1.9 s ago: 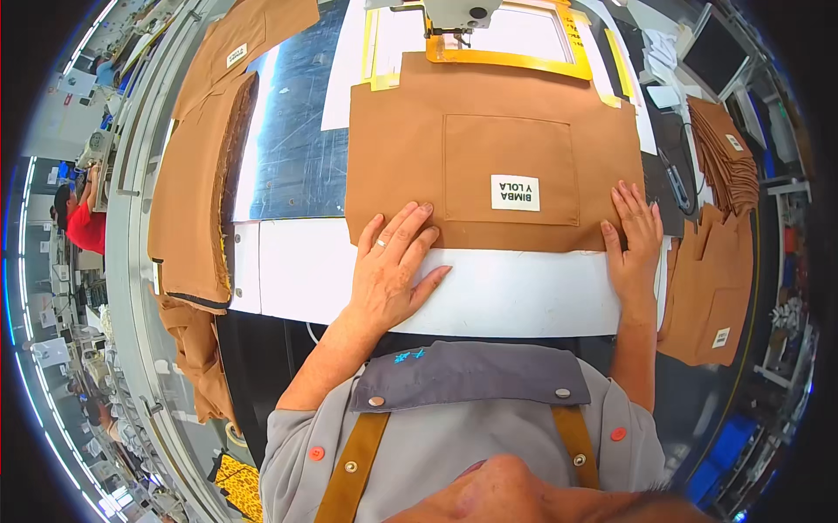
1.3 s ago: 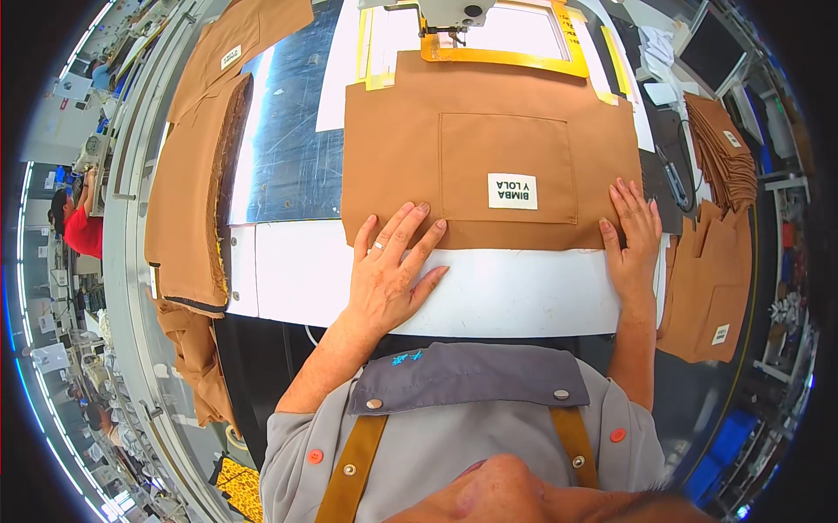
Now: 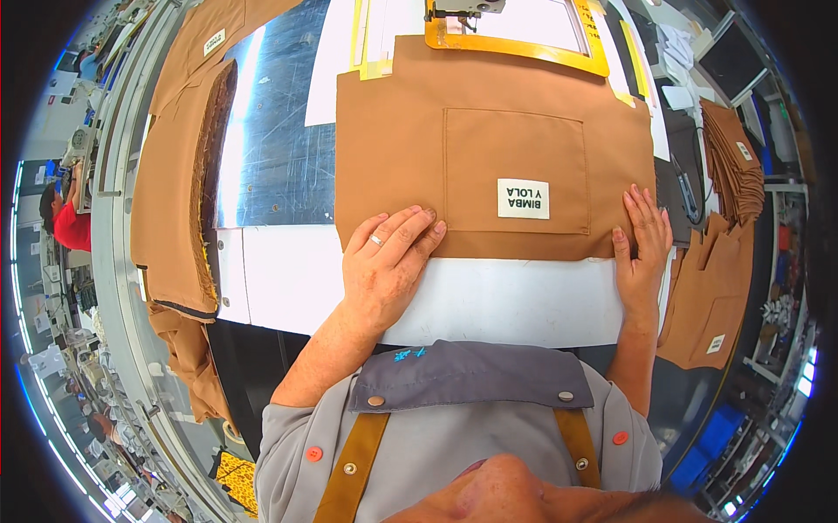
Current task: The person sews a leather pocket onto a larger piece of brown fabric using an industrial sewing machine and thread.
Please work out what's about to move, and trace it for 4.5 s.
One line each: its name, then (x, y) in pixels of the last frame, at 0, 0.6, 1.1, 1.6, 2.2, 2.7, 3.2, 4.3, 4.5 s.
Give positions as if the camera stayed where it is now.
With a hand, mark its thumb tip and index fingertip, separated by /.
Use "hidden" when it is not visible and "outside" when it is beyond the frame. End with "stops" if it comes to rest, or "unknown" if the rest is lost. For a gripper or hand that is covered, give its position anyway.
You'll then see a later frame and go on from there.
brown fabric panel with labelled pocket: (498, 157) (492, 151) (531, 160) (562, 168) (716, 308) (728, 332) (732, 357) (690, 387) (703, 357)
stack of brown panels with pockets: (707, 295) (707, 295) (707, 295) (707, 295) (707, 295) (703, 306) (708, 317) (683, 388) (696, 357)
left hand: (420, 242)/(439, 227) (422, 243)/(440, 227) (445, 246)/(435, 212) (441, 222)/(449, 214) (599, 351)/(624, 344) (572, 351)/(626, 317) (592, 329)/(640, 303) (591, 330)/(640, 310) (588, 327)/(636, 308)
right hand: (615, 226)/(625, 195) (617, 225)/(626, 194) (631, 220)/(658, 192) (654, 217)/(654, 199) (748, 341)/(752, 340) (707, 345)/(704, 318) (718, 309)/(721, 299) (690, 369)/(694, 363) (696, 346)/(698, 341)

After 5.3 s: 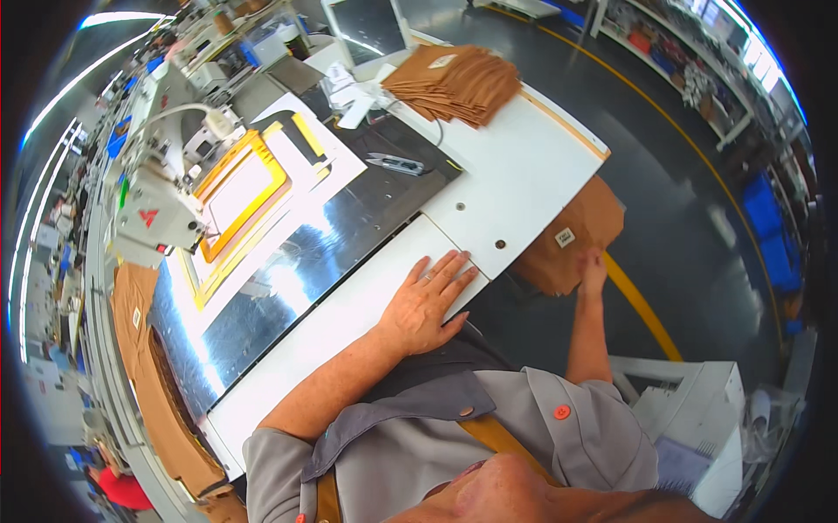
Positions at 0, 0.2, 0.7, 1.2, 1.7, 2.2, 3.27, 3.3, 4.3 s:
brown fabric panel with labelled pocket: (571, 241) (544, 231) stops
stack of brown panels with pockets: (571, 248) (543, 235) stops
thin pale pink strip: hidden hidden hidden hidden (292, 190) (258, 236) stops
left hand: (458, 316)/(469, 270) (441, 330)/(443, 287) (288, 330)/(265, 307) unknown
right hand: (582, 249)/(581, 245) (572, 177)/(567, 169) (355, 140)/(358, 135) (355, 117)/(359, 115) (296, 186)/(299, 182) (272, 253)/(265, 239) (278, 247)/(274, 207) (277, 247)/(275, 207) (276, 242)/(279, 202)

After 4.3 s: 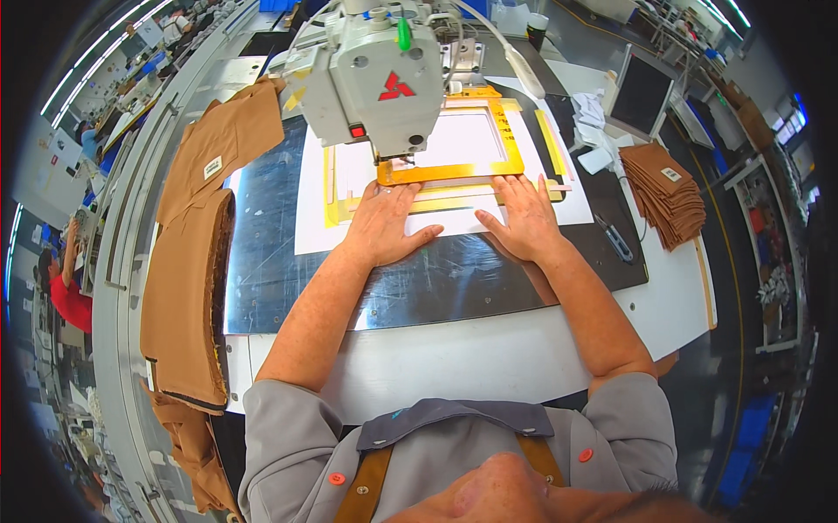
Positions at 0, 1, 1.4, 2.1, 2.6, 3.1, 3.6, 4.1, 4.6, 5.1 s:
thin pale pink strip: (456, 194) (458, 196) (446, 193) (438, 189) (432, 186) (473, 188) (468, 191) (467, 194) (458, 197) (455, 195)
left hand: (440, 229)/(412, 185) (445, 232)/(419, 186) (441, 230)/(417, 185) (457, 216)/(432, 172) (377, 220)/(361, 195) (471, 224)/(452, 178) (470, 220)/(441, 178) (472, 223)/(443, 179) (475, 230)/(431, 183) (475, 231)/(422, 184)
right hand: (477, 214)/(497, 178) (479, 207)/(500, 180) (480, 203)/(497, 174) (501, 183)/(521, 156) (502, 187)/(519, 167) (480, 202)/(504, 175) (491, 211)/(502, 181) (514, 216)/(509, 185) (507, 216)/(505, 185) (507, 215)/(508, 183)

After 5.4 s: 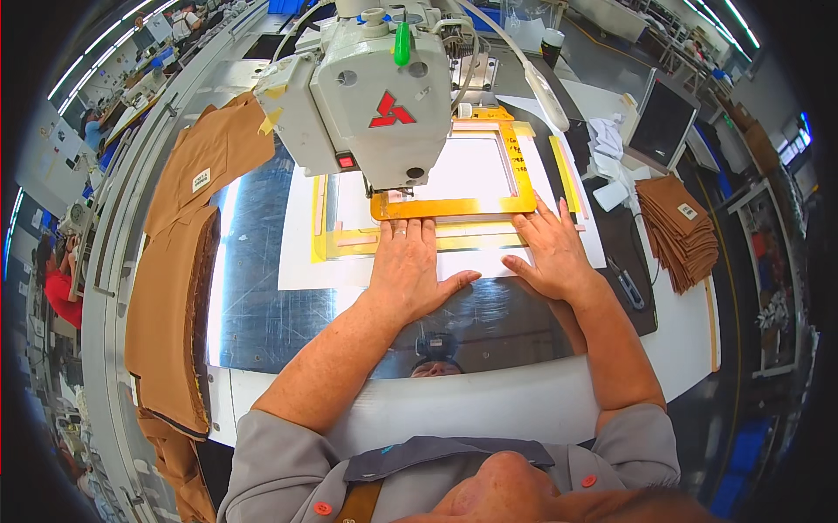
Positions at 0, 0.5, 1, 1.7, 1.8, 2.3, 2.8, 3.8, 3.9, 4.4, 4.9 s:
thin pale pink strip: (458, 230) (463, 225) (475, 222) (465, 221) (463, 221) (456, 220) (463, 232) (451, 222) stops
left hand: (477, 274)/(424, 213) (468, 267)/(418, 210) (467, 258)/(422, 201) (490, 225)/(449, 181) (433, 259)/(401, 224) (437, 255)/(412, 214) (434, 274)/(406, 222) (429, 259)/(395, 213) (428, 254)/(393, 207) (426, 252)/(390, 205) (423, 250)/(389, 204)
right hand: (501, 259)/(515, 216) (499, 250)/(516, 207) (518, 243)/(529, 209) (570, 205)/(580, 178) (504, 225)/(507, 196) (512, 242)/(510, 205) (501, 259)/(516, 218) (501, 245)/(517, 208) (500, 243)/(516, 206) stops

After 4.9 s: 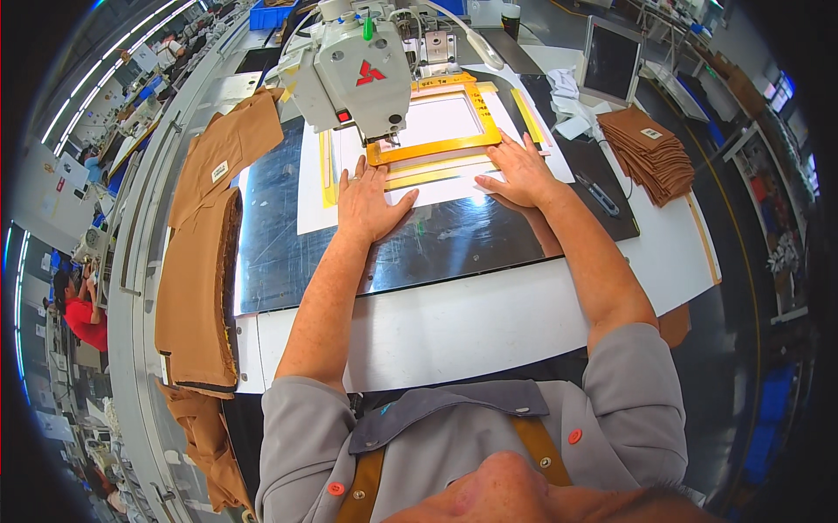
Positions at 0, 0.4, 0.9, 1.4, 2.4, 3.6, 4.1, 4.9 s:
left hand: (414, 192)/(382, 163) (414, 192)/(387, 166) (416, 195)/(397, 165) (421, 203)/(399, 168) (422, 207)/(398, 172) (427, 208)/(402, 170) stops

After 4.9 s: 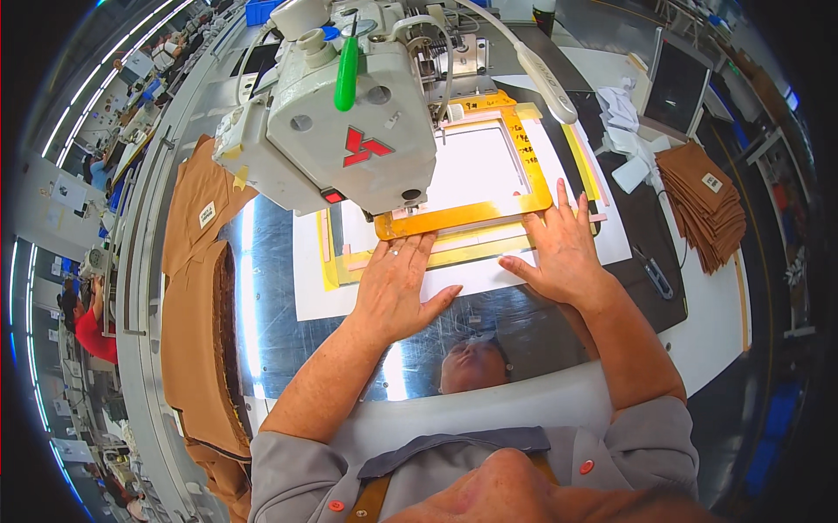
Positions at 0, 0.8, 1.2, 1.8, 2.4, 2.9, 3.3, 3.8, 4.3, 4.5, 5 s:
plain brown fabric panel: (200, 343) (200, 343) (200, 343) (200, 343) (208, 342) (219, 337) (432, 409) (523, 382) (539, 400) (538, 411) outside
left hand: (457, 288)/(426, 233) (458, 284)/(422, 229) (456, 277)/(420, 223) (376, 290)/(343, 246) (222, 333)/(217, 329) (211, 319)/(213, 318) (475, 466)/(479, 461) (443, 400)/(417, 362) (496, 375)/(498, 355) (505, 388)/(500, 340) (474, 520)/(466, 503)
right hand: (500, 260)/(526, 205) (503, 255)/(528, 203) (500, 246)/(527, 199) (512, 218)/(559, 175) (575, 204)/(578, 180) (530, 305)/(527, 272) (524, 300)/(476, 294) (618, 321)/(625, 296) (518, 341)/(516, 313) (520, 368)/(521, 354) (731, 441)/(742, 439)

